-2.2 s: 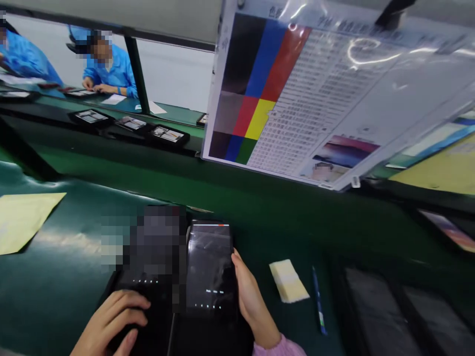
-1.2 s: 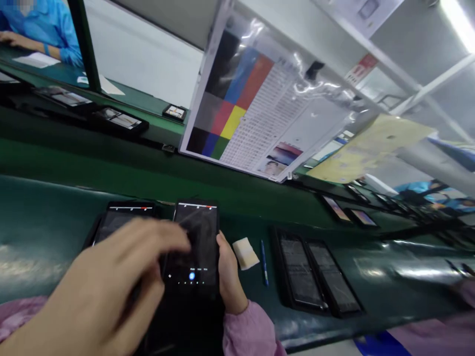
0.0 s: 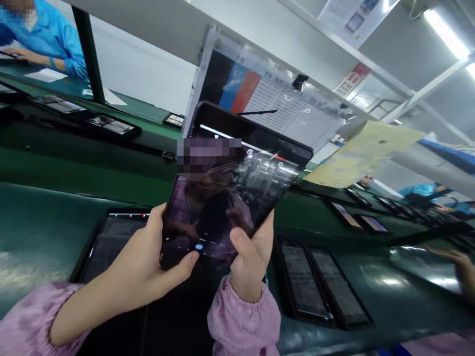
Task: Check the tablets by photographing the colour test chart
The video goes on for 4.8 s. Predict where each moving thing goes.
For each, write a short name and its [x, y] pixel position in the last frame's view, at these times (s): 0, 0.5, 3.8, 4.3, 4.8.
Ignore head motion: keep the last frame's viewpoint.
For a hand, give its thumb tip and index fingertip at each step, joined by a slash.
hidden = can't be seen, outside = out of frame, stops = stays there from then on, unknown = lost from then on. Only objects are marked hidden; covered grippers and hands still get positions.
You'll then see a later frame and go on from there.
black tablet: [232, 188] [233, 188] [189, 292] stops
black tablet: [115, 242] [115, 242] [121, 247] [221, 203] [224, 205]
left hand: [193, 248]/[181, 209] [193, 248]/[181, 211] [144, 184]/[134, 205] [188, 245]/[173, 185] [186, 250]/[170, 190]
right hand: [233, 222]/[269, 181] [233, 223]/[268, 185] [155, 236]/[154, 233] [261, 211]/[247, 190] [231, 227]/[256, 197]

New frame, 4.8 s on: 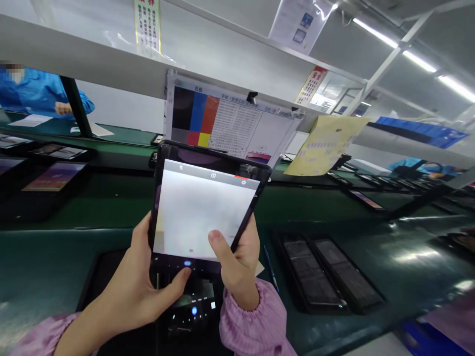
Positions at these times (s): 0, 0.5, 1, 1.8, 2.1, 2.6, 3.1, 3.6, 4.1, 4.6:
right hand: [212, 228]/[225, 198] [213, 226]/[220, 202] [213, 227]/[219, 204] [213, 226]/[221, 202] [215, 228]/[221, 200] [222, 232]/[221, 197] [228, 230]/[222, 195] stops

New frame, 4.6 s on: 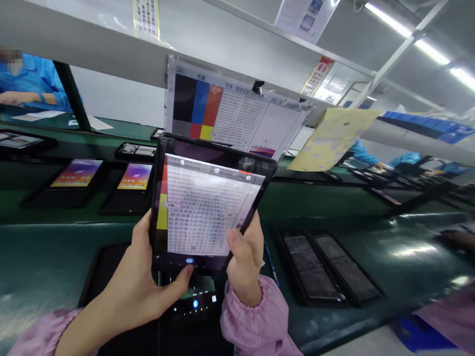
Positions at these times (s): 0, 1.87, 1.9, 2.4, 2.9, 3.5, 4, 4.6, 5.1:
black tablet: [211, 206] [115, 286] stops
white folded pad: [259, 265] [259, 265] [259, 265] [259, 265] [259, 265] [211, 222] [201, 223] [205, 222] [177, 224]
right hand: [233, 226]/[231, 188] [178, 301]/[182, 249] [175, 302]/[180, 249] [211, 258]/[221, 228] [238, 255]/[251, 235] [211, 224]/[215, 212] [205, 227]/[207, 216] [205, 227]/[207, 218] [172, 228]/[169, 217]

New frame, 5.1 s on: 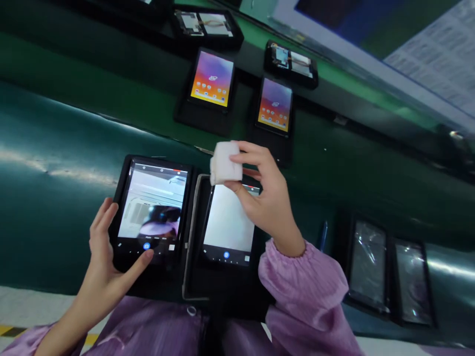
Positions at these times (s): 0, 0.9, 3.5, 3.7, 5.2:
black tablet: [231, 222] [231, 222] [193, 74] [329, 135] [329, 135]
black tablet: [152, 209] [152, 209] hidden [161, 95] [161, 95]
black tablet: [212, 79] [212, 79] [212, 79] [212, 79] [320, 135]
black tablet: [275, 105] [275, 105] [275, 105] [275, 105] [377, 138]
black tray with pale edge: [221, 275] [221, 275] [179, 135] [199, 139] [199, 139]
black tray: [145, 267] [145, 267] hidden [153, 117] [153, 117]
black tray: [206, 113] [206, 113] [206, 113] [206, 113] [319, 154]
black tray: [270, 140] [270, 140] [270, 140] [270, 140] [366, 167]
white folded pad: [226, 163] [190, 150] [296, 228] stops
right hand: [228, 179]/[231, 162] [200, 158]/[184, 153] [188, 153]/[216, 120] [203, 142]/[221, 119] [375, 170]/[363, 168]

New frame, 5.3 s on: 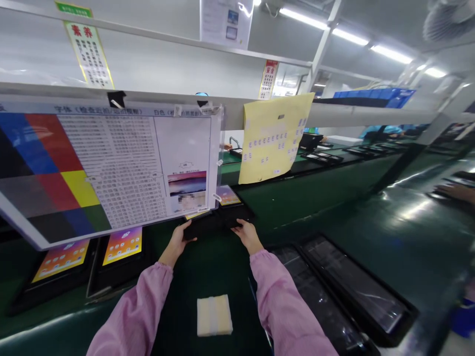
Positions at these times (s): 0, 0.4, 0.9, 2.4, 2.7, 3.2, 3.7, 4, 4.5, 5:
black tablet: [197, 215] [198, 216] hidden outside stops
black tablet: [228, 196] [235, 189] [185, 250] outside outside outside outside outside outside outside
black tray: [235, 214] [243, 210] [220, 319] outside stops
left hand: [187, 217]/[189, 218] [186, 227]/[187, 225] unknown
right hand: [240, 212]/[238, 214] [249, 212]/[246, 212] [232, 353]/[241, 308] outside [136, 324]/[137, 294] [139, 325]/[143, 299] [143, 320]/[146, 298] [146, 317]/[148, 298] [147, 315]/[148, 299] [120, 298]/[129, 291]

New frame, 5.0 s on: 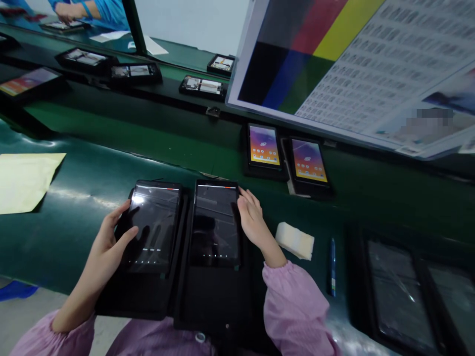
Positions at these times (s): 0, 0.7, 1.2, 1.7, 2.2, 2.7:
black tablet: [151, 227] [150, 231] [120, 236] stops
black tablet: [216, 223] [217, 229] hidden hidden hidden [374, 186]
black tray: [140, 284] [135, 290] [131, 326] stops
left hand: [135, 221]/[129, 201] [136, 220]/[134, 199] [228, 243]/[220, 151] [237, 254]/[222, 147] [237, 252]/[221, 152] [235, 253]/[217, 154]
right hand: [240, 194]/[232, 191] [256, 208]/[251, 201] [461, 249]/[427, 182] outside/[474, 190] unknown

